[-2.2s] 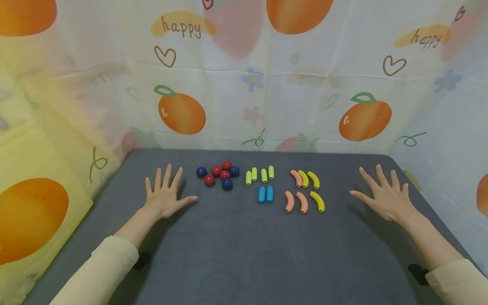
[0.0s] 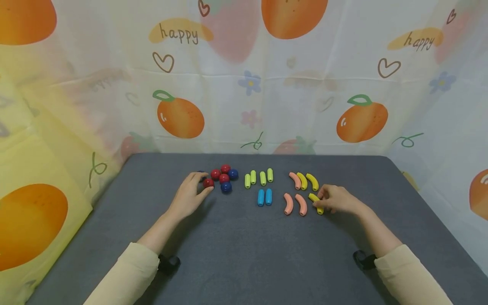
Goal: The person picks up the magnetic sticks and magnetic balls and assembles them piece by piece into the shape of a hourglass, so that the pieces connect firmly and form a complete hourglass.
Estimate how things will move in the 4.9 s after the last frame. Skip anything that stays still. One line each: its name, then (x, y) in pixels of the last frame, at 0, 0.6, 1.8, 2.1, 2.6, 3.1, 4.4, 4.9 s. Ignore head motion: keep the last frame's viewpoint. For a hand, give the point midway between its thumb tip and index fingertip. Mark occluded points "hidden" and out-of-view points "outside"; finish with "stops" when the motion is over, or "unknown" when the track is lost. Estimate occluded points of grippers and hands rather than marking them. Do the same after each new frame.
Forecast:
yellow curved magnetic stick: (317, 202) (318, 199) (254, 205) (243, 207) (234, 212) (227, 214) (225, 221) (225, 222)
dark blue magnetic ball: (226, 187) (226, 187) (226, 187) (226, 187) (226, 187) (226, 187) (229, 188) (235, 201)
left hand: (207, 180) (210, 182) (236, 195) (239, 205) (232, 210) (226, 209) (224, 216) (224, 216)
right hand: (310, 201) (311, 197) (250, 205) (241, 205) (233, 204) (231, 186) (220, 189) (227, 201)

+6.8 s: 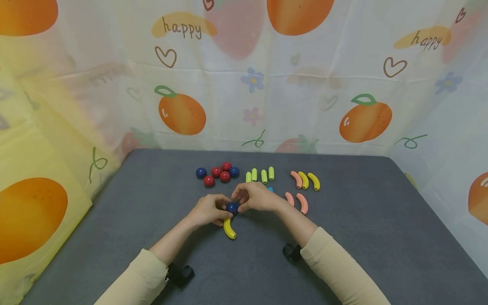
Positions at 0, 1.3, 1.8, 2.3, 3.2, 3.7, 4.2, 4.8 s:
yellow curved magnetic stick: (228, 228) (232, 236) (231, 238) stops
dark blue magnetic ball: (232, 208) (229, 215) (230, 216) (230, 216) (229, 216) (230, 217) (229, 217) (227, 221)
pink curved magnetic stick: (303, 202) (304, 203) (304, 204) (303, 193) (250, 204) (244, 203) (241, 205) (237, 205)
right hand: (231, 204) (294, 195) (298, 204) (296, 194) (247, 205) (239, 205) (237, 204) (234, 205)

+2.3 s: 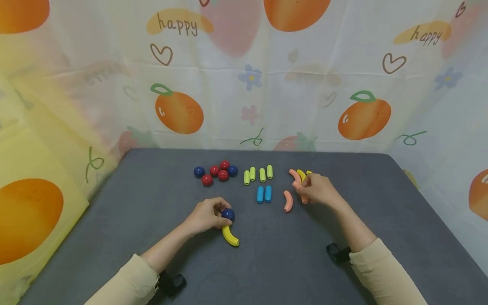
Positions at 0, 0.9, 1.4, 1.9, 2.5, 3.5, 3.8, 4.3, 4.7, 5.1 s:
yellow curved magnetic stick: (230, 237) (228, 237) (228, 237) (230, 238) (227, 239) (231, 245) (230, 246) (230, 252) (236, 252) (236, 253)
dark blue magnetic ball: (228, 215) (227, 216) (228, 216) (227, 217) (225, 221) (218, 230) (216, 232) (215, 239) (219, 241) (219, 243)
pink curved magnetic stick: (301, 191) (248, 203) (242, 202) (239, 204) (235, 205) (220, 211) (218, 213) (216, 219) stops
left hand: (227, 215) (227, 215) (226, 215) (227, 215) (230, 205) (220, 209) (221, 209) (217, 216) (216, 219) (216, 221)
right hand: (295, 192) (245, 204) (237, 204) (235, 203) (232, 204) (234, 189) (234, 178) (233, 165) (229, 166) (226, 168)

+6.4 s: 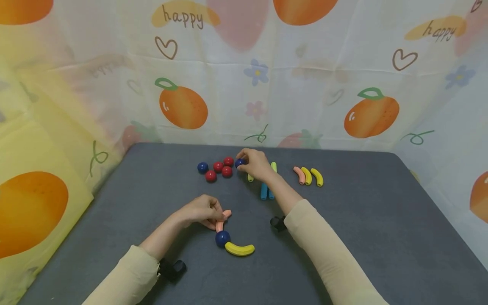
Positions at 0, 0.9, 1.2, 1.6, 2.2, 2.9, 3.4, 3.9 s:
yellow curved magnetic stick: (239, 250) (244, 249) (245, 249) (245, 251) (247, 251) (257, 251) (260, 254) (262, 254)
dark blue magnetic ball: (223, 239) (227, 237) (228, 237) (228, 239) (230, 241) (237, 245) (240, 250) (241, 251)
pink curved magnetic stick: (221, 219) (226, 218) (227, 218) (226, 219) (227, 222) (228, 230) (229, 234) (230, 236)
dark blue magnetic ball: (240, 164) (246, 201) (243, 205) (240, 208) (240, 209) (237, 211) (238, 216) (237, 217)
left hand: (221, 218) (225, 217) (225, 216) (225, 217) (233, 207) (232, 212) (232, 216) (235, 217)
right hand: (233, 163) (238, 199) (236, 204) (234, 207) (239, 204) (269, 186) (287, 195) (286, 199)

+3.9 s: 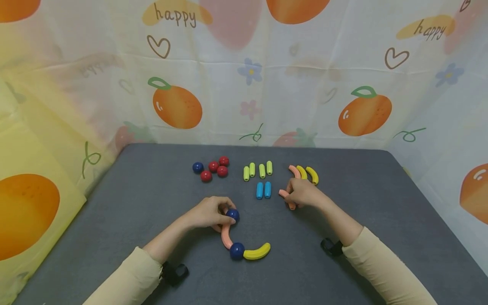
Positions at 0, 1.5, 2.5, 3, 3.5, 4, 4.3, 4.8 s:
yellow curved magnetic stick: (258, 253) (264, 247) (267, 245) stops
dark blue magnetic ball: (237, 251) (244, 251) (248, 252) (249, 254) stops
pink curved magnetic stick: (226, 236) (229, 240) (230, 243) (229, 248) (230, 254) stops
dark blue magnetic ball: (233, 217) (230, 218) (228, 223) (225, 227) (221, 234) stops
pink curved magnetic stick: (288, 198) (243, 208) (240, 208) (236, 211) (231, 214) stops
left hand: (231, 217) (230, 219) (235, 207) (231, 212) stops
right hand: (282, 198) (240, 207) (237, 204) (236, 197) (236, 179) (227, 164) (222, 167) (219, 168)

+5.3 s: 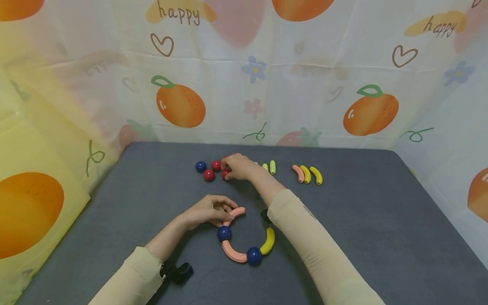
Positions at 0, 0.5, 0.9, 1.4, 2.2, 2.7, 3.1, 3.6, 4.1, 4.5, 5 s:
yellow curved magnetic stick: (269, 242) (269, 242) (269, 242) (270, 242) (270, 243) (270, 243) (276, 238) (279, 234) (277, 233) (275, 231) (273, 231)
dark blue magnetic ball: (254, 256) (254, 256) (254, 256) (254, 256) (255, 256) (255, 256) (267, 255) (273, 252) stops
pink curved magnetic stick: (233, 254) (232, 254) (233, 254) (233, 254) (233, 255) (233, 255) (246, 260) (253, 260) (256, 264) stops
dark blue magnetic ball: (224, 233) (224, 234) (224, 234) (224, 234) (224, 234) (225, 236) (231, 243) (236, 246) (237, 252) stops
pink curved magnetic stick: (234, 213) (234, 213) (234, 213) (234, 213) (234, 215) (233, 216) (234, 222) (235, 225) (235, 231) stops
red magnetic ball: (226, 174) (230, 174) (235, 177) (250, 200) (251, 212) (251, 214) (251, 214) (250, 214) (248, 218) (251, 219) (254, 221)
left hand: (231, 212) (231, 213) (231, 213) (232, 213) (233, 214) (237, 214) (237, 217) (238, 220) (240, 220) (242, 221) (245, 222)
right hand: (219, 174) (223, 174) (229, 178) (243, 201) (245, 213) (246, 213) (261, 210) (273, 225) (270, 227) (266, 225) (263, 226)

